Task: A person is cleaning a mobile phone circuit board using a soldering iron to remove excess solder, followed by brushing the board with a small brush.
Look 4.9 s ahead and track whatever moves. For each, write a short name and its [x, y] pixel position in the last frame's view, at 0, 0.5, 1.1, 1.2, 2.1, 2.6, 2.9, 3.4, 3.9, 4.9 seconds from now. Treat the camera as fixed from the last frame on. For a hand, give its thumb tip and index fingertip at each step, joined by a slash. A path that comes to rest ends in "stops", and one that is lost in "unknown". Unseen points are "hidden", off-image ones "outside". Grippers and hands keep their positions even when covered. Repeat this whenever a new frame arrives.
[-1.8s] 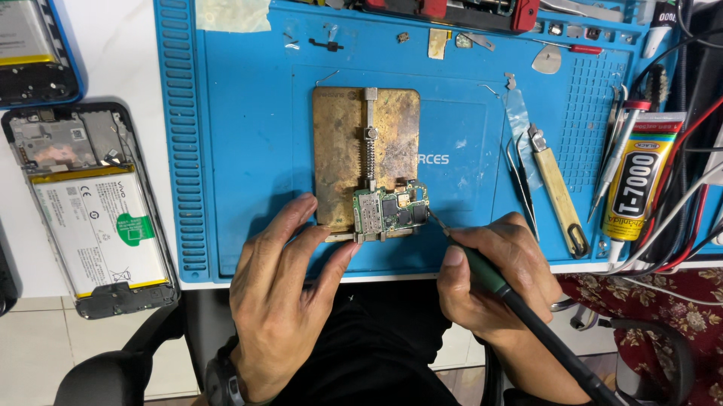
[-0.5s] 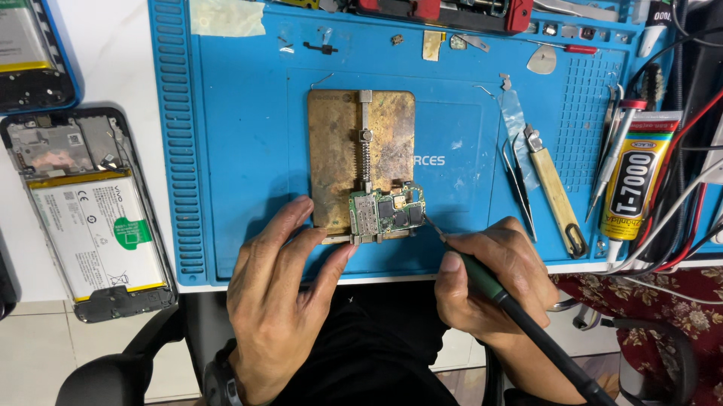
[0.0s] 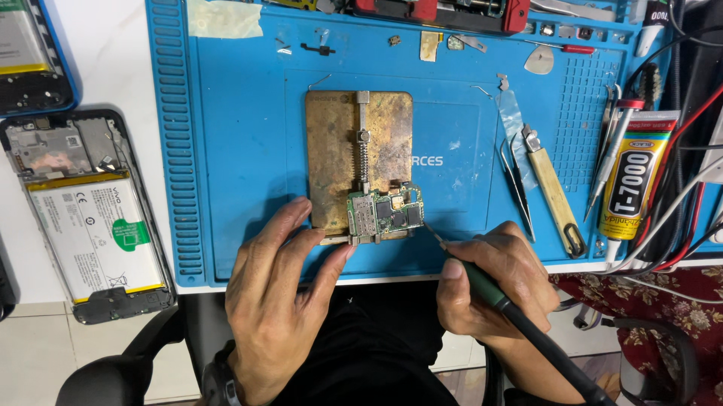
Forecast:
soldering iron with green grip: [504, 303] [504, 303] [504, 307] [504, 306] [490, 311] [498, 313] [487, 314] [506, 308] [506, 300] [506, 299]
right hand: [456, 269]/[460, 254] [456, 270]/[463, 256] [454, 276]/[463, 261] [454, 275]/[465, 262] [440, 281]/[443, 264] [450, 280]/[456, 264] [442, 281]/[445, 264] [460, 278]/[469, 264] [459, 270]/[466, 259] [459, 271]/[466, 256]

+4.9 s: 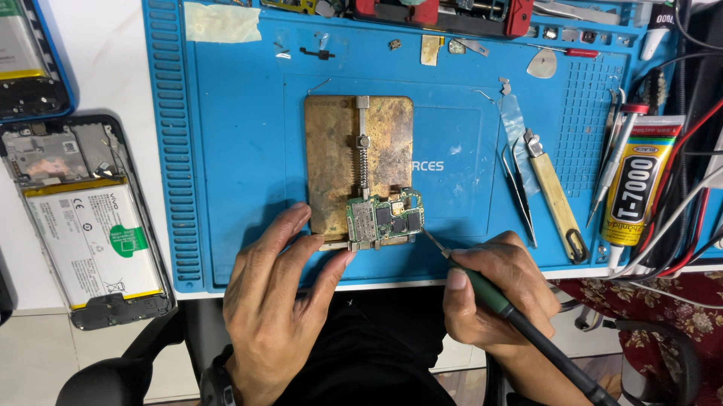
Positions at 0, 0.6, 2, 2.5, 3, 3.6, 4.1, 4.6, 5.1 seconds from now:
brass PCB holder with clamped green circuit board: [359, 171] [360, 172] [361, 181] [362, 185] [336, 196] [384, 210] [380, 204] stops
soldering iron with green grip: [506, 308] [506, 313] hidden hidden hidden [505, 327] [464, 332] [454, 333] [453, 338]
left hand: [353, 262]/[322, 247] [354, 260]/[324, 245] [363, 274]/[323, 251] [429, 241]/[337, 238] [349, 272]/[243, 265] [343, 274]/[305, 192] [352, 285]/[302, 180] [347, 282]/[307, 181] [347, 281]/[302, 184]

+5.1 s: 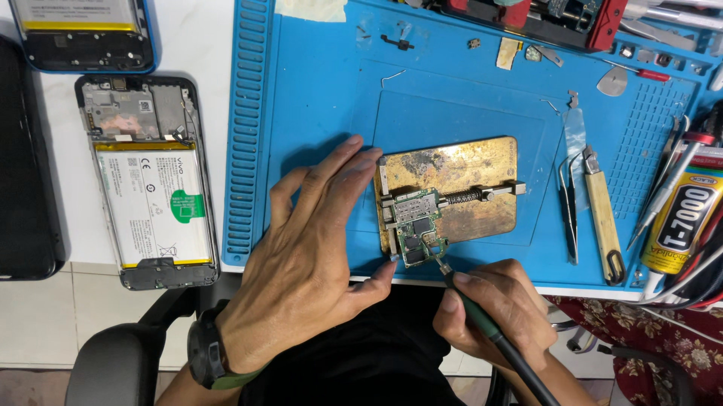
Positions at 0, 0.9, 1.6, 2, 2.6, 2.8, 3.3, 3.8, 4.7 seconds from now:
soldering iron with green grip: [497, 336] [501, 336] [505, 340] [504, 338] [509, 345] [507, 343] [511, 348] [557, 314] [499, 348]
right hand: [451, 298]/[459, 285] [454, 296]/[459, 284] [461, 307]/[464, 292] [460, 304]/[464, 289] [466, 313]/[467, 298] [462, 310]/[464, 294] [468, 317]/[472, 302] [497, 292]/[504, 276] [450, 317]/[450, 301]

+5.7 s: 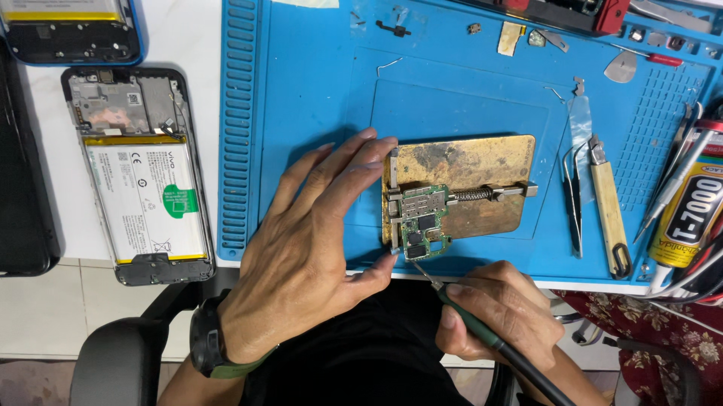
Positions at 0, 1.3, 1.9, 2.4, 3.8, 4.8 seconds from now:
soldering iron with green grip: [498, 343] [509, 338] [517, 338] [524, 337] [547, 309] [551, 304]
left hand: [396, 257]/[382, 171] [397, 257]/[386, 175] [397, 257]/[387, 178] [398, 256]/[386, 179] [401, 259]/[389, 189] [401, 259]/[391, 200]
right hand: [453, 312]/[451, 296] [461, 308]/[458, 296] [469, 309]/[469, 293] [476, 308]/[477, 293] [489, 282]/[494, 272] [491, 279]/[498, 265]

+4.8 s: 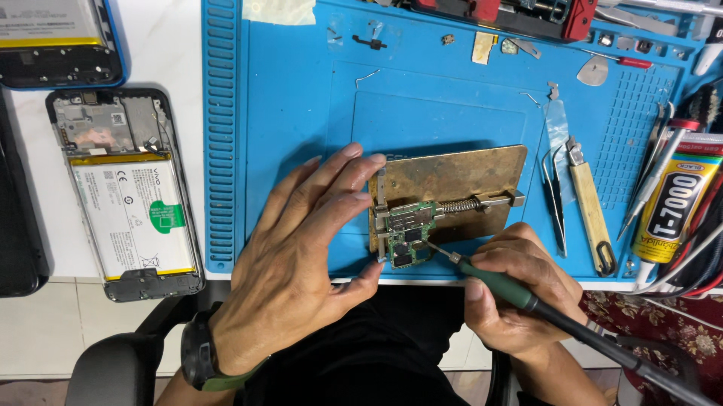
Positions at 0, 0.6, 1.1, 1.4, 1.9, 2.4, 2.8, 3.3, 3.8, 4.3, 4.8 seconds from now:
soldering iron with green grip: [533, 304] [536, 305] [536, 304] [537, 304] [505, 327] [496, 328] [497, 330] [484, 334] [479, 336] [477, 336] [485, 336]
left hand: [386, 265]/[371, 208] [387, 268]/[370, 210] [386, 267]/[371, 211] [386, 269]/[369, 212] [385, 266]/[371, 209] [385, 264]/[371, 205] [386, 266]/[371, 207] [385, 268]/[369, 198] [390, 266]/[350, 222] stops
right hand: [474, 281]/[481, 267] [480, 280]/[488, 269] [480, 279]/[487, 267] [481, 279]/[487, 268] [460, 292]/[470, 277] [453, 292]/[462, 274] [453, 290]/[463, 275] [446, 293]/[458, 279] [443, 294]/[450, 276] [446, 293]/[451, 278] [450, 295]/[455, 281]

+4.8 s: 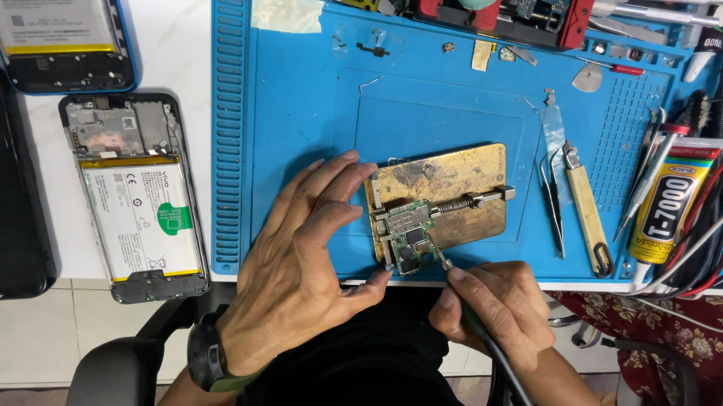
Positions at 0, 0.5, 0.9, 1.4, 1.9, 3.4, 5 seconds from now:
brass PCB holder with clamped green circuit board: [438, 204] [439, 204] [438, 205] [439, 204] [442, 206] [397, 216] [397, 216]
soldering iron with green grip: [486, 335] [495, 337] [487, 330] [491, 334] [507, 334] [631, 291] hidden
left hand: [394, 267]/[357, 222] [393, 268]/[356, 225] [393, 268]/[356, 225] [393, 267]/[357, 225] [392, 276]/[364, 232] [399, 294]/[335, 289] [336, 328]/[311, 275]
right hand: [451, 295]/[456, 281] [458, 297]/[462, 282] [448, 294]/[453, 275] [453, 298]/[457, 280] [465, 299]/[465, 281] [606, 278]/[616, 257] outside

